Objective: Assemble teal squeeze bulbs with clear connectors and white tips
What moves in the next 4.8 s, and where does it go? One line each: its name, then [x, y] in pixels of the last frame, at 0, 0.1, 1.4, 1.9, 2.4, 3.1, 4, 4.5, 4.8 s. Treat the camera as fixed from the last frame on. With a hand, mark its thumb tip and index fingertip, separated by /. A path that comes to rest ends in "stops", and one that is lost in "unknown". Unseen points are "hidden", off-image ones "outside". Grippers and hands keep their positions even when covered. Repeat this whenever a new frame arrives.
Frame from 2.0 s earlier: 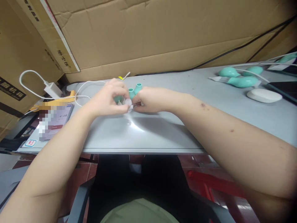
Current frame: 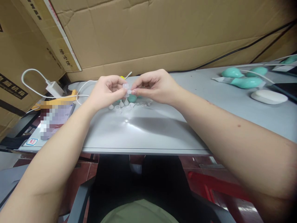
clear connector: [126, 87] [126, 87] [129, 88] [129, 88] [131, 89] [131, 90] [142, 68] [139, 80] [140, 80]
small translucent valve plug: [129, 92] [129, 92] [131, 94] [130, 91] hidden hidden [143, 67] [141, 67] [140, 66]
left hand: [128, 92]/[127, 88] [129, 92]/[127, 88] [135, 95]/[131, 92] [137, 87]/[131, 94] [142, 98]/[133, 93] [134, 92]/[130, 93] [132, 87]/[129, 78] [130, 91]/[129, 86] [129, 92]/[128, 86]
right hand: [125, 95]/[132, 93] [125, 95]/[132, 92] [126, 98]/[133, 95] [129, 98]/[123, 86] [129, 92]/[127, 90] [127, 93]/[131, 93] [135, 73]/[141, 71] [137, 86]/[139, 80] [137, 84]/[140, 79]

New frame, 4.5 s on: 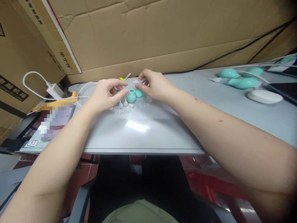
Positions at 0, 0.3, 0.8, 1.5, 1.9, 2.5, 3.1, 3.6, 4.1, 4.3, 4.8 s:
teal squeeze bulb: [139, 93] [139, 93] [129, 84] [110, 80] [117, 87] [122, 94] stops
clear connector: [138, 82] [139, 81] [135, 68] [141, 65] [138, 76] [136, 80] [133, 87] [131, 87] stops
left hand: [129, 93]/[128, 88] [128, 93]/[127, 88] [134, 92]/[132, 81] [112, 84]/[112, 81] [120, 90]/[120, 89] [128, 96]/[123, 99] [128, 95]/[127, 96] [127, 94]/[122, 96] stops
right hand: [136, 87]/[138, 82] [136, 86]/[138, 81] [127, 71]/[135, 71] [130, 67]/[136, 68] [129, 78]/[146, 75] [129, 83]/[137, 76] [128, 87]/[134, 79] [129, 89]/[137, 83] [130, 90]/[137, 85] [127, 91]/[137, 84] [130, 92]/[138, 86]

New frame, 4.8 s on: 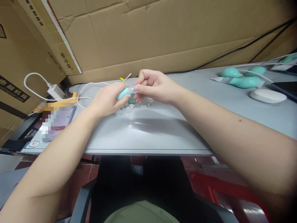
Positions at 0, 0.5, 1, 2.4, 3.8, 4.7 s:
teal squeeze bulb: [123, 94] [124, 96] [124, 93] [114, 82] [118, 91] [117, 91]
clear connector: [132, 90] [132, 93] [131, 89] [124, 73] [127, 85] [126, 85]
left hand: [127, 96]/[123, 97] [126, 99]/[123, 98] [127, 95]/[122, 96] [122, 78]/[121, 77] [128, 90]/[124, 94] [126, 91]/[124, 91]
right hand: [131, 92]/[138, 86] [132, 94]/[138, 90] [128, 88]/[137, 86] [105, 117]/[108, 114] [130, 76]/[136, 72] [128, 89]/[130, 80]

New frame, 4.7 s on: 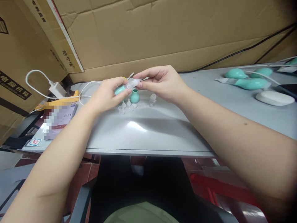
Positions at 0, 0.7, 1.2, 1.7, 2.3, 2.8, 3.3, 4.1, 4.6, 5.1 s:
teal squeeze bulb: [119, 90] [120, 92] [120, 91] [120, 92] [120, 93] [120, 93] [121, 94] [129, 84] [135, 75] [146, 91]
clear connector: [129, 84] [129, 86] [130, 85] [130, 88] [129, 90] [130, 90] [130, 91] [133, 93] [150, 64] [149, 82]
white cone tip: [135, 82] [135, 85] [136, 85] [135, 87] [134, 89] [135, 89] [136, 91] [138, 92] [163, 57] [151, 74]
left hand: [129, 91]/[127, 91] [130, 92]/[127, 93] [133, 90]/[130, 93] [134, 91]/[132, 95] [132, 93]/[131, 96] [131, 93]/[130, 95] [131, 95]/[130, 97] [132, 93]/[126, 95] [131, 92]/[132, 69] [129, 93]/[130, 81]
right hand: [131, 88]/[134, 79] [131, 90]/[131, 85] [133, 89]/[131, 87] [135, 89]/[129, 89] [134, 90]/[129, 92] [133, 91]/[130, 92] [131, 94]/[130, 94] [127, 96]/[134, 97] [147, 62]/[151, 67] [143, 80]/[153, 83]

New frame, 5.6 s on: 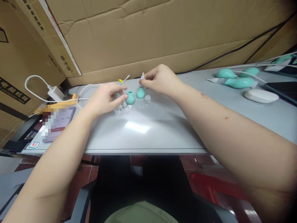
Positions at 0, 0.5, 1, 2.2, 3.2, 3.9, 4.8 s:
left hand: [126, 97]/[127, 91] [125, 99]/[127, 96] [126, 104]/[128, 104] [118, 103]/[119, 106] [123, 84]/[122, 85] [123, 85]/[120, 85] [130, 90]/[128, 85]

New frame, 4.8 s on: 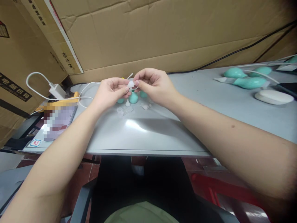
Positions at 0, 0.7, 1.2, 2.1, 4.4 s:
left hand: [134, 89]/[131, 84] [132, 89]/[132, 88] [125, 90]/[131, 91] [126, 90]/[133, 93] [118, 118]/[122, 110]
right hand: [130, 84]/[134, 82] [127, 85]/[135, 83] [128, 88]/[137, 83] [131, 90]/[136, 86] [143, 97]/[144, 102]

